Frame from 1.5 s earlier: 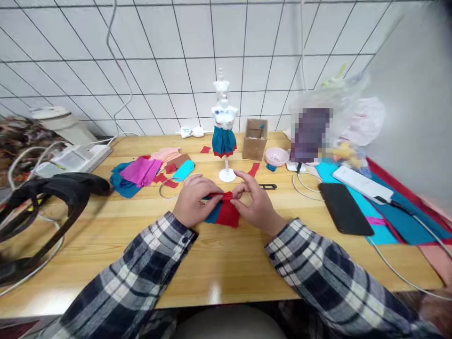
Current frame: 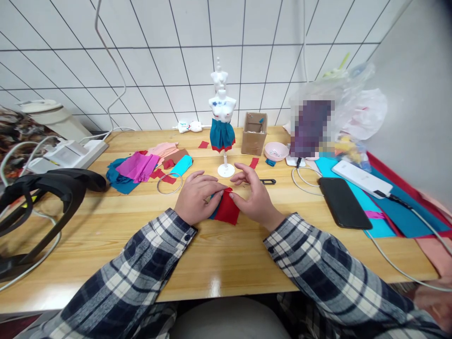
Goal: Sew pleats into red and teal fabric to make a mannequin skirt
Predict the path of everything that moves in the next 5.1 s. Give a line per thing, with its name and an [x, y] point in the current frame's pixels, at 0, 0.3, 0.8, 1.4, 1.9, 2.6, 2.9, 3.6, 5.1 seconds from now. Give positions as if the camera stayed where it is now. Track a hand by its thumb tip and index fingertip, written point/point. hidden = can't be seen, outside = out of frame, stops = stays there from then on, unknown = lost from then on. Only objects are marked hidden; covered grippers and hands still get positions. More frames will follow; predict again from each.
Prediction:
red and teal fabric piece: [226, 208] [225, 206] [228, 218] [228, 224] [224, 222] [222, 220] [222, 219] [222, 221] [222, 211]
left hand: [221, 193]/[226, 190] [225, 193]/[226, 179] [204, 197]/[201, 208] [227, 196]/[227, 194] [224, 192]/[224, 193] [224, 191]/[226, 190] [225, 193]/[226, 191] [227, 195]/[227, 195] [217, 187]/[218, 188]
right hand: [231, 194]/[235, 165] [232, 190]/[237, 164] [235, 188]/[241, 173] [230, 192]/[236, 177] [232, 190]/[229, 191] [232, 194]/[223, 191] [232, 194]/[223, 192] [230, 193]/[227, 192] [233, 185]/[230, 182]

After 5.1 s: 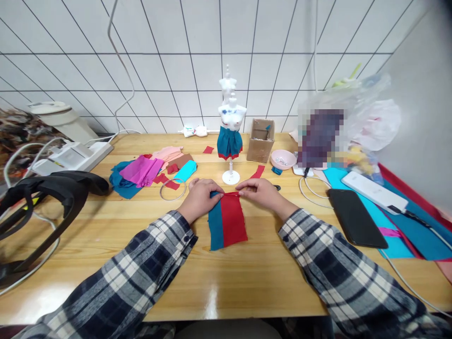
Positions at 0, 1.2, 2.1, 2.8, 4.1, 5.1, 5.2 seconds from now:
red and teal fabric piece: [227, 220] [224, 230] [222, 238] [224, 239] [228, 244] stops
left hand: [222, 195]/[223, 195] [218, 201]/[219, 200] [221, 208]/[223, 207] [218, 210]/[222, 209] [230, 215]/[227, 210] [223, 218]/[223, 215] [225, 219]/[227, 210]
right hand: [238, 193]/[236, 190] [232, 230]/[224, 219] [239, 211]/[235, 207] [243, 209]/[240, 208] [238, 211]/[238, 212] stops

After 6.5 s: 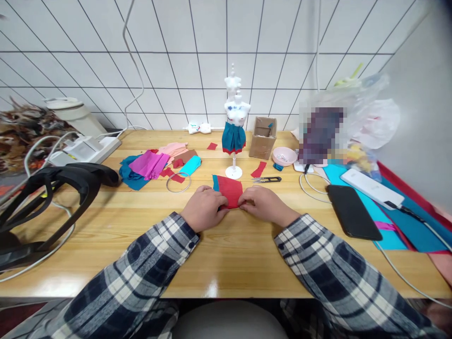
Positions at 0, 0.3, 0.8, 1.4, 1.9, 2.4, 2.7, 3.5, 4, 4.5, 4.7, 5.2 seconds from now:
red and teal fabric piece: [227, 192] [228, 192] [229, 193] [229, 193] [230, 192] [230, 190] [230, 190] [243, 215] [235, 221] [232, 219] stops
left hand: [228, 209]/[225, 209] [228, 208]/[227, 209] [225, 206]/[225, 204] [226, 204]/[227, 201] [229, 207]/[228, 212] [234, 213]/[232, 207] [228, 202]/[228, 202] [223, 190]/[215, 204] [235, 200]/[232, 197] [229, 199]/[228, 199] [226, 199]/[227, 199] [221, 199]/[225, 202]
right hand: [243, 205]/[239, 206] [241, 207]/[238, 206] [242, 205]/[240, 207] [242, 204]/[242, 206] [247, 201]/[249, 196] [243, 204]/[242, 205] [242, 202]/[241, 199] [247, 198]/[247, 198] [247, 198]/[243, 199] [244, 198]/[241, 195] [245, 198]/[242, 197] [247, 198]/[243, 200]

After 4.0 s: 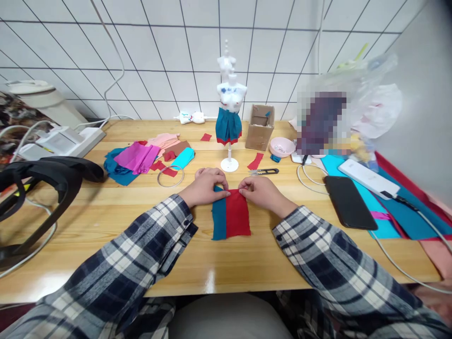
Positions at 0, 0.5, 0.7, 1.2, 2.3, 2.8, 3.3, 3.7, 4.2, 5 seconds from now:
red and teal fabric piece: [231, 215] [228, 213] [228, 213] [227, 213] [226, 212] [221, 206] [237, 159] [232, 179] [233, 181] [231, 183]
left hand: [230, 194]/[227, 191] [224, 193]/[223, 193] [221, 193]/[222, 192] [215, 194]/[220, 196] [226, 195]/[223, 194] [228, 194]/[224, 194] [205, 170]/[195, 147] [231, 200]/[232, 186] [228, 197]/[231, 190] [226, 197]/[225, 198]
right hand: [243, 191]/[239, 193] [240, 192]/[237, 189] [241, 191]/[238, 190] [243, 191]/[239, 193] [239, 193]/[237, 193] [236, 192]/[234, 191] [255, 170]/[253, 170] [237, 191]/[239, 193] [240, 194]/[240, 196] [240, 200]/[237, 196]

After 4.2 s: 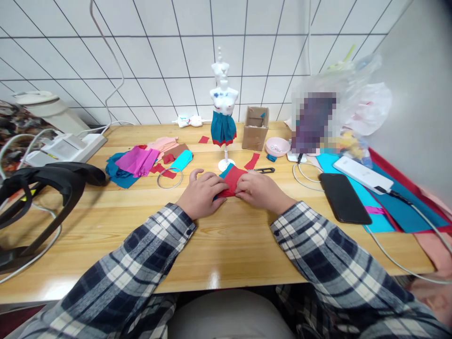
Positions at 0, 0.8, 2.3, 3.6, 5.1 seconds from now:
red and teal fabric piece: [230, 181] [228, 183] [230, 186] [231, 184] [228, 215]
left hand: [226, 197]/[228, 190] [223, 196]/[222, 198] [223, 194]/[222, 196] [228, 195]/[227, 197] [227, 198]/[228, 198]
right hand: [237, 193]/[238, 195] [238, 199]/[234, 195] [243, 199]/[244, 199] [241, 201]/[240, 194] [239, 197]/[236, 199]

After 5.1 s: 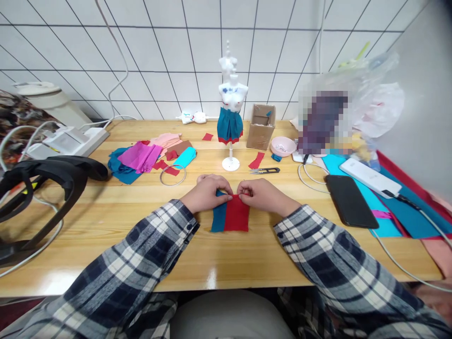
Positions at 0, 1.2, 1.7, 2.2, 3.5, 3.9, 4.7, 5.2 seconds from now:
red and teal fabric piece: [231, 214] [232, 208] [232, 205] stops
thin white tape ring: [173, 176] [173, 176] [173, 176] [173, 176] [217, 174] [216, 178] [180, 163] [179, 164]
left hand: [231, 197]/[232, 197] [218, 194]/[224, 198] [218, 193]/[224, 194] [220, 185]/[223, 182] [226, 189]/[229, 186] [223, 190]/[223, 191] [182, 173]/[180, 165] [178, 172]/[178, 169]
right hand: [243, 196]/[240, 198] [246, 193]/[243, 196] [253, 184]/[244, 178] [243, 186]/[237, 175] [232, 185]/[233, 184] [232, 185]/[233, 188] stops

